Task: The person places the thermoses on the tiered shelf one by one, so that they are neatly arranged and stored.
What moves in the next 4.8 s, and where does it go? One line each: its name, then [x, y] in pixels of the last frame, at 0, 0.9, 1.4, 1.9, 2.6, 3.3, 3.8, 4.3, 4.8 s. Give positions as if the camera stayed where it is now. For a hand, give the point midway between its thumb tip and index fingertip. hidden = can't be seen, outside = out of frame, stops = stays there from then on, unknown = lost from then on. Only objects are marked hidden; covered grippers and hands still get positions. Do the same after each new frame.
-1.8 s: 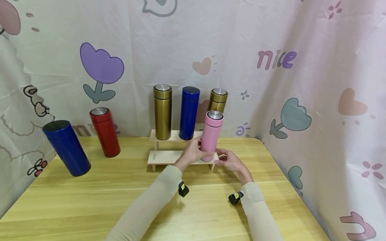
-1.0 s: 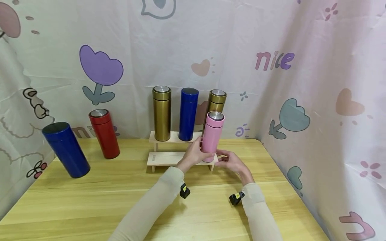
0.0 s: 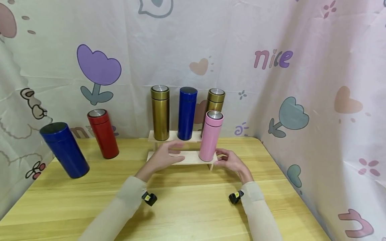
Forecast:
left hand: [180, 152] [137, 149] [118, 152] [98, 156] [71, 158] [54, 161] [56, 161] [62, 161] [62, 160]

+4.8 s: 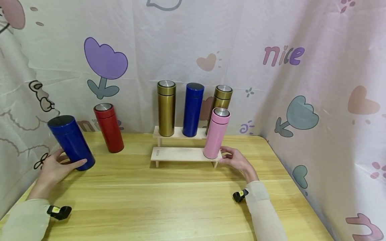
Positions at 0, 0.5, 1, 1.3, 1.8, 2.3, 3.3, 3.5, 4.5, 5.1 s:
blue thermos: [72, 143] [71, 143] [71, 144] [71, 143] [77, 142] [87, 141] [103, 138] [106, 137] [123, 132] [133, 132]
left hand: [69, 153] [67, 153] [68, 154] [69, 155] [73, 154] [84, 152] [100, 149] [103, 148] [120, 144] [129, 143]

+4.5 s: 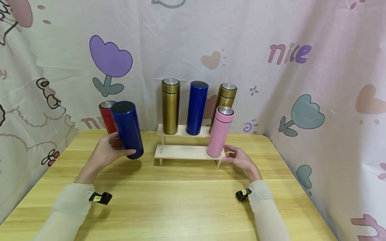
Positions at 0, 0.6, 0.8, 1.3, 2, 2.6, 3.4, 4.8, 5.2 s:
blue thermos: [128, 130] [138, 130] [140, 130] [146, 131] [159, 133] [174, 135] [186, 134] [194, 132] [195, 132]
left hand: [124, 142] [133, 141] [136, 141] [141, 143] [153, 143] [166, 144] [179, 144] [189, 141] [189, 141]

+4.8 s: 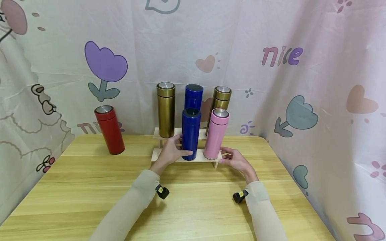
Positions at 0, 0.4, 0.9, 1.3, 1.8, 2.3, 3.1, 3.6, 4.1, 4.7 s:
left hand: [185, 144] [185, 144] [185, 144] [185, 144] [184, 145] [184, 145] [183, 145] [178, 147] [169, 148] [154, 149]

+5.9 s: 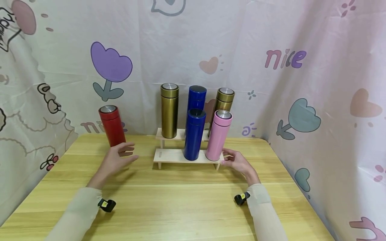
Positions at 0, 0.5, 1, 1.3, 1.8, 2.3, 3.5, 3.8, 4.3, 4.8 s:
left hand: [131, 151] [124, 152] [118, 152] [114, 152] [107, 151] [105, 145] [108, 140] stops

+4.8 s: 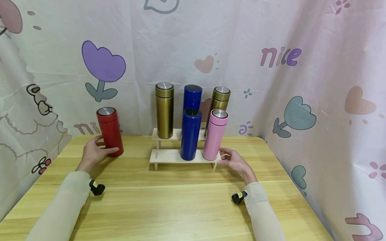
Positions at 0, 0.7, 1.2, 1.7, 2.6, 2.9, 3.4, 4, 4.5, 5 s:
red thermos: [110, 132] [116, 130] [121, 131] [125, 131] [138, 131] [143, 130] [150, 130] [156, 132] [159, 132] [163, 132]
left hand: [105, 141] [112, 140] [116, 140] [121, 142] [134, 143] [139, 142] [146, 142] [151, 143] [154, 143] [157, 143]

